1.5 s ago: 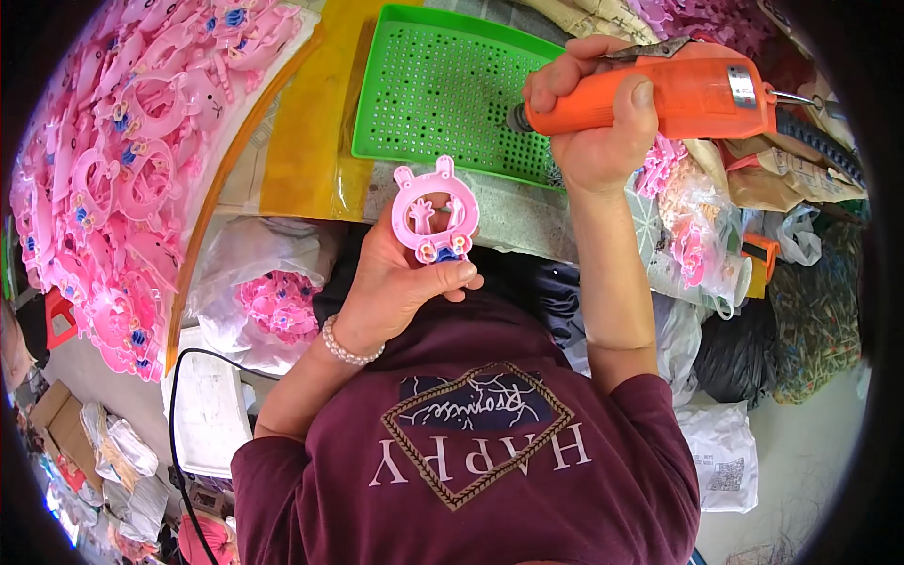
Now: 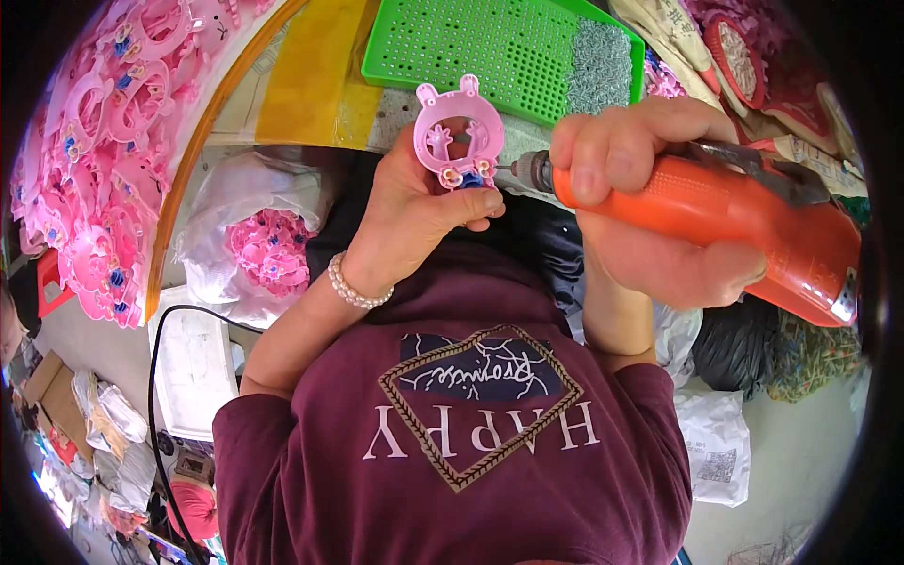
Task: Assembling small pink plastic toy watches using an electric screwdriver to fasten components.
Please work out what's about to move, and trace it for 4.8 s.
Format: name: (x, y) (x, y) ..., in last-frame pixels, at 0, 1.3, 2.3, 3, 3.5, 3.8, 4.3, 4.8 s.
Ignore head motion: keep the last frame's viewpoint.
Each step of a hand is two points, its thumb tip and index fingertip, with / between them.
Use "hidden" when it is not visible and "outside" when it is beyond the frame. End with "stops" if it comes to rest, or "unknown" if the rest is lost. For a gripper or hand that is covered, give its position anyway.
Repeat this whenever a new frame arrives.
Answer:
orange electric screwdriver: (699, 219) (689, 218) (704, 104) (690, 100) (713, 243) (685, 260) (667, 245) (652, 263)
pink bunny toy watch frame: (458, 137) (458, 144) (469, 163) (466, 157) (479, 146) (482, 146) (480, 143) (487, 146)
left hand: (497, 194)/(478, 136) (499, 200)/(481, 149) (509, 225)/(486, 158) (502, 215)/(480, 159) (508, 208)/(491, 162) (509, 206)/(493, 158) (513, 209)/(496, 153) (517, 211)/(489, 162)
right hand: (759, 330)/(673, 126) (748, 289)/(609, 120) (738, 127)/(648, 28) (710, 101)/(620, 26) (767, 362)/(709, 164) (731, 383)/(646, 182) (724, 347)/(604, 155) (709, 382)/(641, 195)

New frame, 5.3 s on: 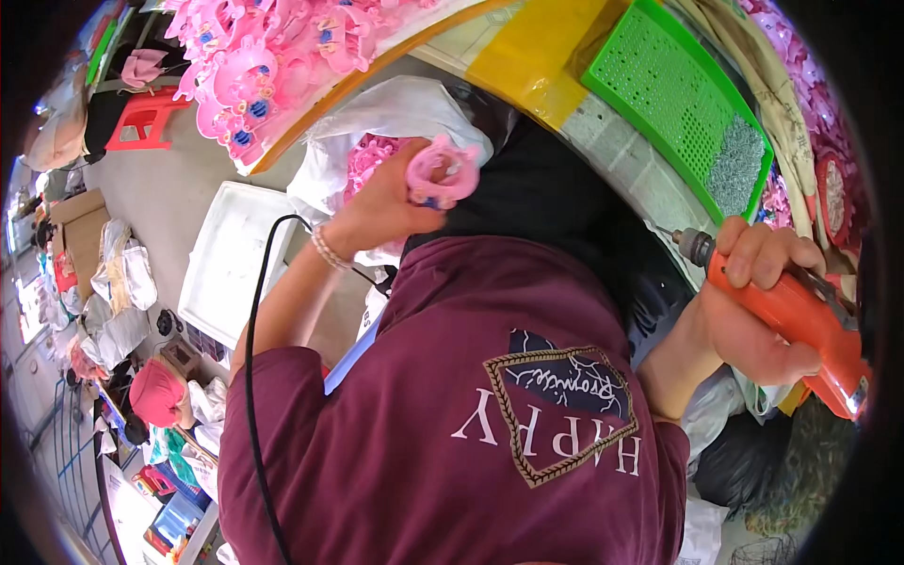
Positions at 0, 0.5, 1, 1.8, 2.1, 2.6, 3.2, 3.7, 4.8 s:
orange electric screwdriver: (784, 311) (791, 318) (794, 302) (790, 289) (790, 283) (819, 248) (801, 190) (798, 189) (811, 279)
pink bunny toy watch frame: (247, 82) (247, 82) (247, 82) (244, 82) (237, 85) (520, 140) (621, 198) (623, 174) (629, 165)
left hand: (444, 221)/(453, 159) (400, 151)/(393, 130) (430, 162)/(424, 157) (273, 94)/(210, 79) (265, 100)/(201, 82) (540, 201)/(516, 117) (628, 233)/(626, 185) (637, 224)/(632, 177) (634, 215)/(636, 168)
right hand: (803, 412)/(814, 250) (806, 385)/(802, 246) (807, 356)/(791, 225) (803, 330)/(782, 210) (801, 324)/(779, 202) (832, 277)/(814, 178) (803, 186)/(762, 120) (804, 190)/(761, 122) (826, 396)/(822, 224)

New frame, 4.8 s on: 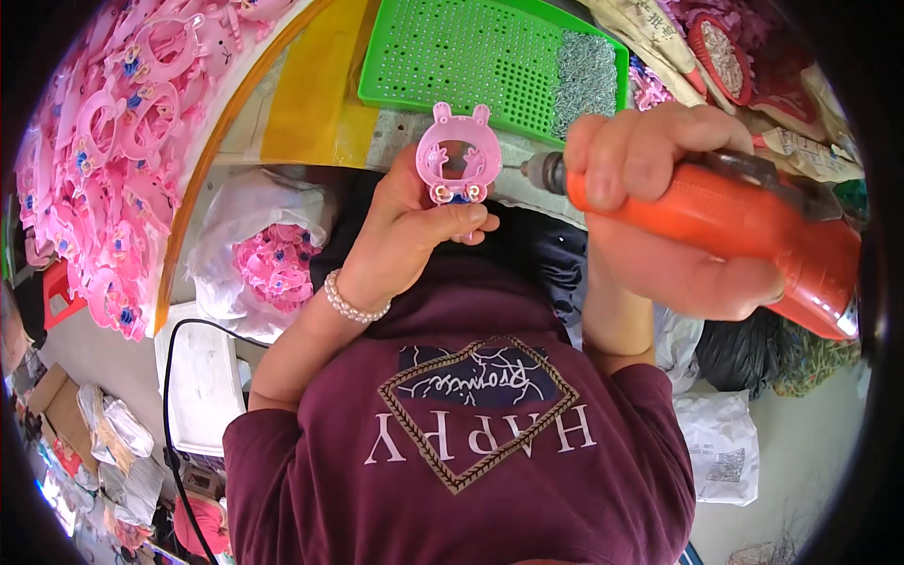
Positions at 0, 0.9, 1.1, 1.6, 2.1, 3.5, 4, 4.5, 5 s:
orange electric screwdriver: (706, 219) (672, 230) (666, 242) (710, 207) (666, 104) (708, 143) (664, 233) (645, 233) (620, 254)
pink bunny toy watch frame: (458, 158) (463, 156) (463, 157) (462, 166) (464, 179) (478, 173) (479, 160) (481, 157) (487, 159)
left hand: (481, 210)/(469, 155) (488, 207)/(471, 160) (489, 203)/(472, 162) (485, 216)/(471, 165) (486, 222)/(469, 176) (489, 226)/(482, 183) (491, 213)/(482, 179) (497, 212)/(486, 182) (502, 217)/(489, 177)
right hand: (777, 345)/(700, 142) (716, 285)/(573, 139) (696, 306)/(565, 170) (761, 318)/(668, 131) (666, 106)/(579, 37) (768, 221)/(673, 63) (711, 370)/(607, 169) (682, 344)/(568, 147) (678, 346)/(580, 177)

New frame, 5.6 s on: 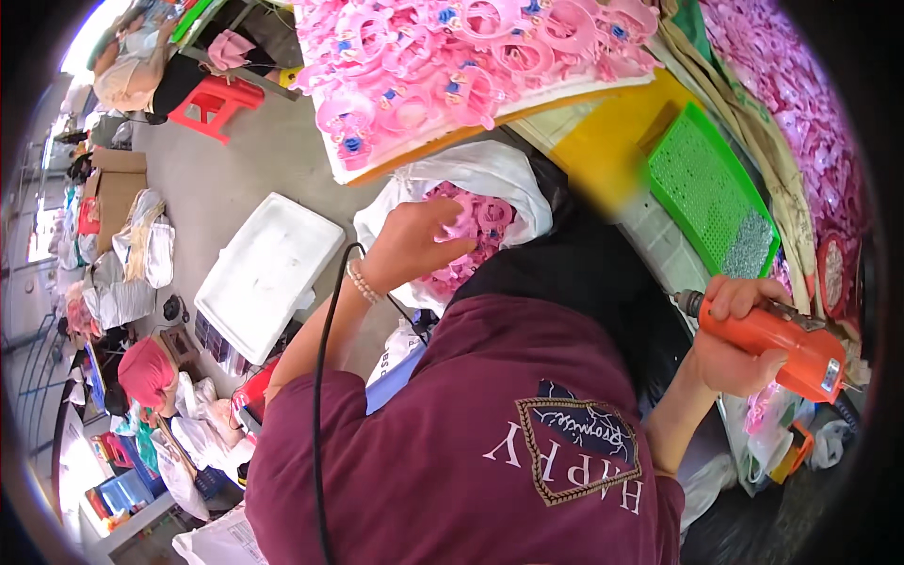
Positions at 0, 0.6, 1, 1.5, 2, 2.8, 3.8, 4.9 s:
orange electric screwdriver: (770, 339) (765, 315) (770, 317) (806, 285) (804, 250) (793, 244) (803, 261) (780, 317)
pink bunny toy watch frame: (346, 120) (342, 120) (334, 110) (559, 201) (649, 263) (655, 256) (665, 247) (671, 243)
left hand: (464, 243)/(459, 210) (369, 141)/(308, 104) (352, 144)/(311, 110) (550, 247)/(553, 181) (626, 268)/(648, 240) (645, 294)/(658, 251) (664, 284)/(668, 254) (672, 279)/(676, 254)
right hand: (786, 371)/(770, 276) (776, 338)/(763, 258) (782, 333)/(766, 259) (811, 292)/(791, 224) (802, 241)/(780, 200) (795, 240)/(769, 194) (812, 263)/(786, 204) (783, 372)/(771, 264)

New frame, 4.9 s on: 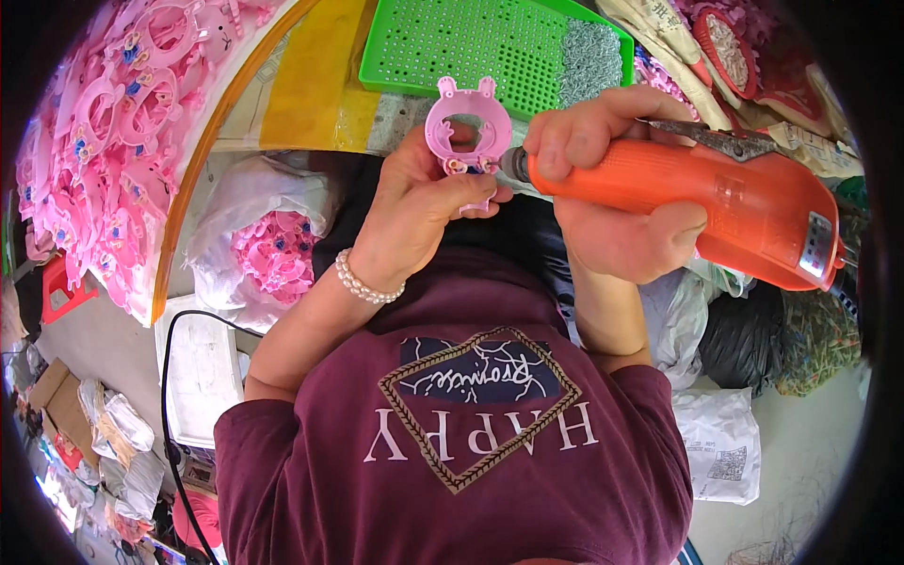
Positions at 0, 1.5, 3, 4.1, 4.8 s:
orange electric screwdriver: (678, 191) (664, 88) (695, 204) (642, 215) (701, 226)
pink bunny toy watch frame: (468, 131) (454, 140) (464, 136) (469, 131) (330, 221)
left hand: (491, 177)/(484, 139) (479, 185)/(465, 145) (490, 187)/(475, 150) (489, 182)/(474, 145) (341, 264)/(325, 211)
right hand: (714, 284)/(625, 102) (679, 94)/(595, 21) (764, 337)/(716, 107) (683, 329)/(565, 137) (768, 317)/(699, 134)

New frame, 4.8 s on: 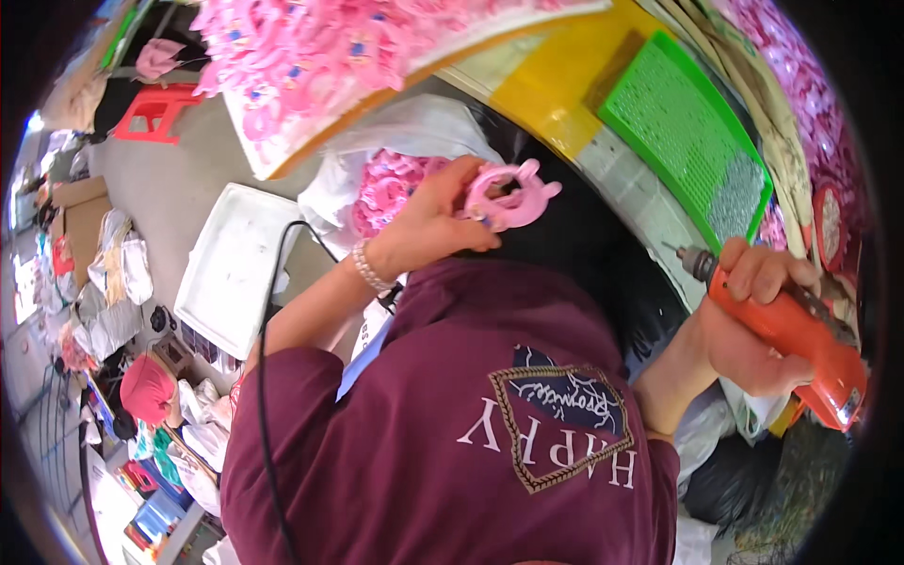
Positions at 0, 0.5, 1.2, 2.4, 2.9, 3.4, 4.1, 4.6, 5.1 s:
orange electric screwdriver: (784, 328) (781, 292) (787, 276) (789, 278) (820, 246) (799, 214) (792, 213) (808, 249) (783, 282)
pink bunny toy watch frame: hidden hidden outside outside (619, 161) (631, 183) (634, 181) stops
left hand: (495, 236)/(504, 184) (401, 161)/(391, 142) outside outside (627, 225)/(627, 147) (635, 208)/(627, 173) (633, 216)/(632, 176) (640, 225)/(641, 185) (638, 224)/(639, 188)
right hand: (801, 408)/(804, 269) (795, 340)/(785, 224) (794, 300)/(772, 203) (791, 296)/(778, 207) (826, 253)/(793, 172) (804, 217)/(767, 146) (803, 227)/(765, 147) (836, 298)/(808, 189) (796, 385)/(791, 228)

